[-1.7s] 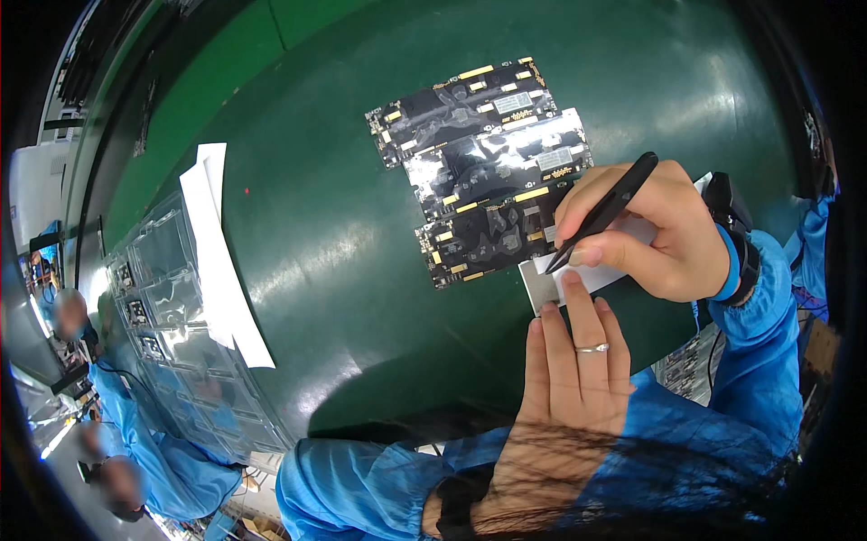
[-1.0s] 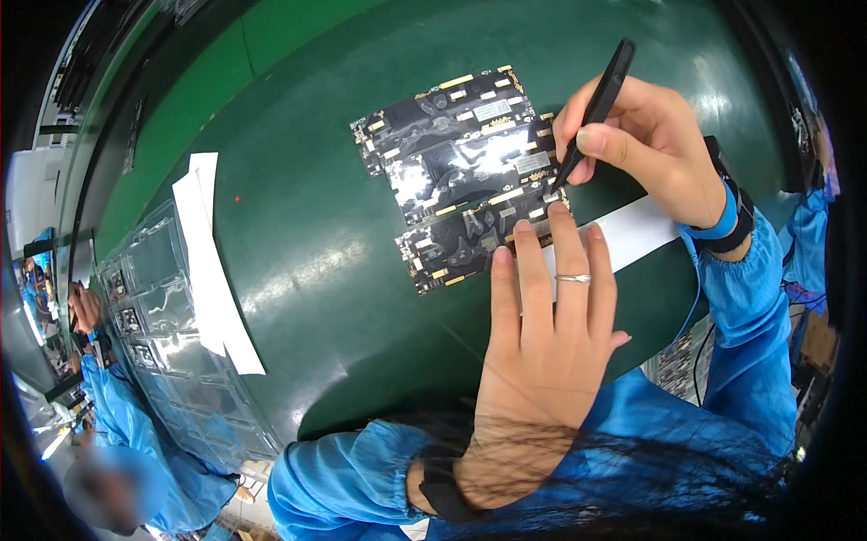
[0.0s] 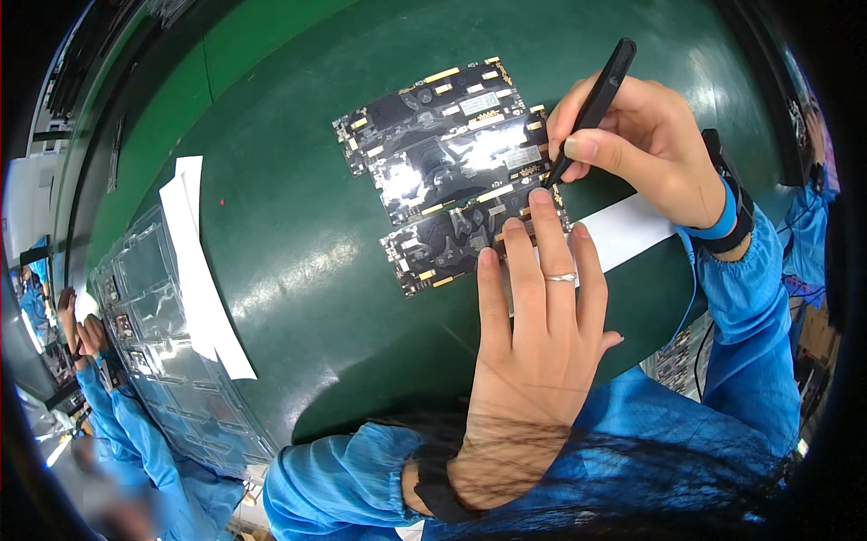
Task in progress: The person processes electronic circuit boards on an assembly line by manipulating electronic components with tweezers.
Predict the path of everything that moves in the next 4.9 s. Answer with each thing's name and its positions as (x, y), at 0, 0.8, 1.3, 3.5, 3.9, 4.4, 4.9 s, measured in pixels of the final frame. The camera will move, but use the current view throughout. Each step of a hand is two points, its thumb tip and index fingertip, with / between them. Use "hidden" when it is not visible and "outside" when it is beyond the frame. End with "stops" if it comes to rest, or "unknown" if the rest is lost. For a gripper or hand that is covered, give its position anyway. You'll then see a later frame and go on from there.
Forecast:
black tweezers: (593, 111) (585, 210) (606, 143) (637, 88) (632, 95) (628, 87) (616, 120)
black circuit board: (463, 239) (463, 239) (463, 239) (467, 230) (494, 228) (396, 15) (229, 8)
left hand: (608, 344)/(571, 240) (624, 377)/(613, 299) (621, 371)/(604, 276) (534, 284)/(516, 224) (468, 292)/(462, 241) (381, 86)/(310, 45) (620, 373)/(626, 295)
right hand: (577, 144)/(557, 131) (561, 250)/(547, 231) (586, 176)/(569, 164) (631, 102)/(598, 93) (623, 117)/(596, 96) (617, 103)/(591, 87) (602, 151)/(574, 135)

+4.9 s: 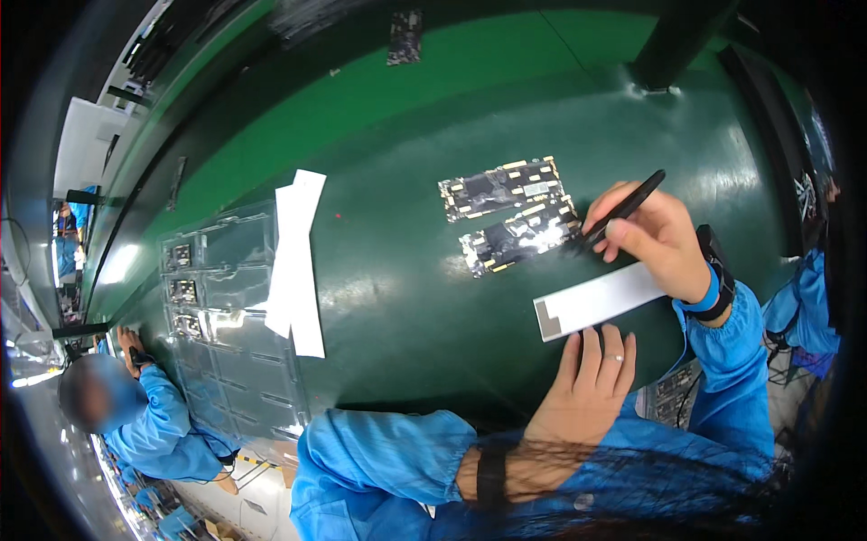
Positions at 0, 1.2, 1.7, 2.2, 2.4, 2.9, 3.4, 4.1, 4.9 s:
black tweezers: (622, 208) (569, 158) (570, 161) (571, 168) (600, 168) (585, 252) (595, 163) (590, 152) (589, 150)
left hand: (612, 403)/(622, 337) (604, 328)/(584, 261) (582, 300)/(575, 264) (583, 303)/(564, 245) (601, 321)/(581, 258) (621, 341)/(609, 309) (613, 354)/(609, 286) unknown
right hand: (609, 229)/(594, 217) (562, 177)/(551, 176) (562, 178)/(551, 179) (565, 185)/(552, 178) (589, 193)/(572, 181) (571, 279)/(566, 264) (586, 184)/(574, 182) (582, 166)/(572, 169) (581, 162)/(571, 169)

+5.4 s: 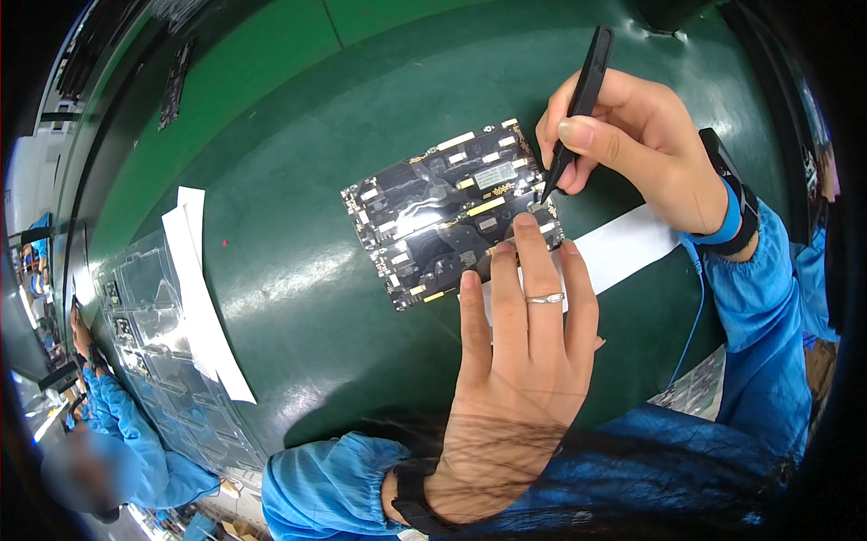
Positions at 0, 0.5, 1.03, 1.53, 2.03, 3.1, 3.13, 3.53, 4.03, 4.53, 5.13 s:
black tweezers: (580, 112) (579, 113) (578, 110) (669, 145) (567, 247) (596, 144) (595, 145) (589, 138) (608, 63) (594, 62) (589, 60)
black circuit board: (466, 250) (466, 250) (466, 250) (466, 250) (466, 250) (466, 250) (466, 250) (466, 250) (468, 251) (482, 321) (408, 135)
left hand: (585, 332)/(557, 264) (585, 330)/(556, 264) (584, 326)/(558, 257) (616, 355)/(607, 276) (603, 389)/(608, 333) (590, 342)/(567, 279) (589, 341)/(567, 279) (597, 341)/(569, 269) (509, 332)/(503, 251) (448, 346)/(416, 304) (390, 190)/(363, 104)
right hand: (570, 127)/(551, 136) (567, 134)/(551, 139) (564, 134)/(545, 138) (650, 169)/(623, 148) (552, 279)/(538, 258) (582, 165)/(564, 164) (582, 165)/(564, 164) (573, 165)/(557, 168) (593, 60)/(566, 71) (584, 63)/(557, 80) (580, 55)/(553, 70)

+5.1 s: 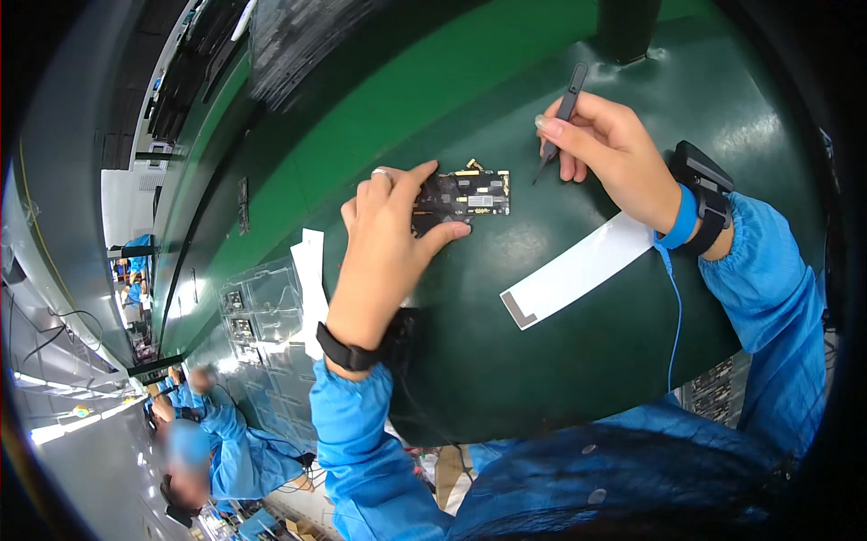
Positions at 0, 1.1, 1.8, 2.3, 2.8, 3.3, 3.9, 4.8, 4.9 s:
black tweezers: (561, 122) (566, 202) (568, 219) (560, 140) (550, 143) (557, 142) (586, 170) (581, 137) (581, 123)
black circuit board: (454, 196) (335, 139) stops
black circuit board: (472, 226) (472, 226) (472, 226) (519, 233) (519, 233) stops
left hand: (450, 231)/(425, 177) (625, 378)/(613, 297) (633, 361)/(618, 293) (618, 314)/(577, 235) (616, 318)/(576, 237) (620, 314)/(580, 234) (631, 351)/(588, 261) (642, 358)/(607, 282) (639, 345)/(604, 269)
right hand: (546, 126)/(542, 135) (551, 237)/(541, 224) (561, 245)/(552, 236) (549, 152)/(546, 155) (541, 160)/(538, 163) (547, 159)/(543, 158) (576, 196)/(562, 187) (571, 150)/(568, 155) (572, 130)/(571, 139)

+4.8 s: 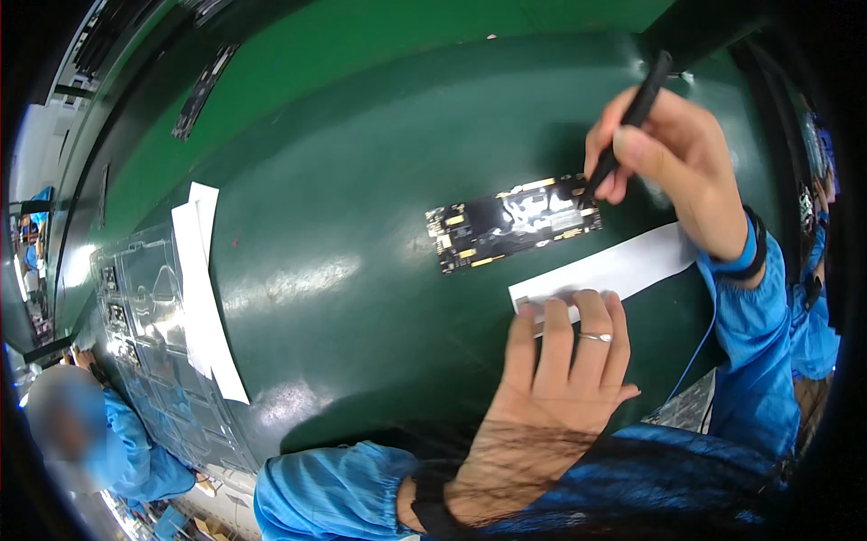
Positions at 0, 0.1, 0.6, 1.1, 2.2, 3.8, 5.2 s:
black tweezers: (627, 126) (621, 111) (603, 113) (599, 107) (581, 235) (630, 153) (639, 75)
left hand: (623, 389)/(599, 304) (625, 377)/(605, 290) (620, 341)/(595, 244) (620, 334)/(597, 232) (620, 376)/(610, 324) (613, 370)/(586, 272) (148, 331)/(127, 328)
right hand: (615, 137)/(597, 142) (612, 115)/(596, 125) (595, 122)/(580, 135) (587, 119)/(577, 137) (561, 273)/(548, 253) (619, 168)/(606, 171) (635, 80)/(616, 74)

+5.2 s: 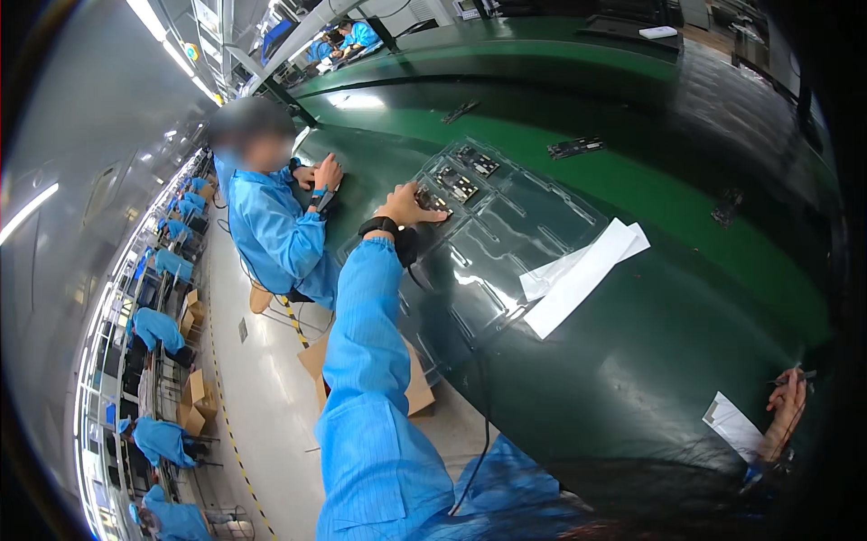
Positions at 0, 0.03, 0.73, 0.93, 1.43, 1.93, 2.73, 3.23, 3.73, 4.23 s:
black tweezers: (795, 377) (796, 376) (803, 378) (803, 380) (802, 381) (801, 385) (748, 407) (787, 389) stops
black circuit board: (432, 203) (430, 204) (447, 176) (452, 182) (459, 139) (481, 158) (716, 321) (727, 370) (754, 356) (749, 349)
black circuit board: (457, 184) (457, 184) (457, 184) (472, 199) (478, 167) (486, 164) (724, 312) (729, 398) (741, 386) (741, 386)
black circuit board: (477, 161) (477, 161) (477, 161) (477, 161) (477, 161) (490, 167) (722, 294) (737, 415) stops
left hand: (445, 215)/(419, 190) (440, 214)/(414, 189) (462, 176)/(438, 179) (463, 183)/(440, 183) (455, 131)/(448, 129) (468, 166)/(459, 160) (691, 289)/(686, 276) (709, 370)/(702, 363) (734, 338)/(733, 327) (715, 398)/(748, 372)
right hand: (792, 378)/(788, 370) (793, 378)/(789, 369) (802, 389)/(803, 374) (802, 391)/(803, 377) (804, 388)/(801, 377) (804, 389)/(801, 379) (751, 403)/(742, 400) (792, 383)/(782, 376) stops

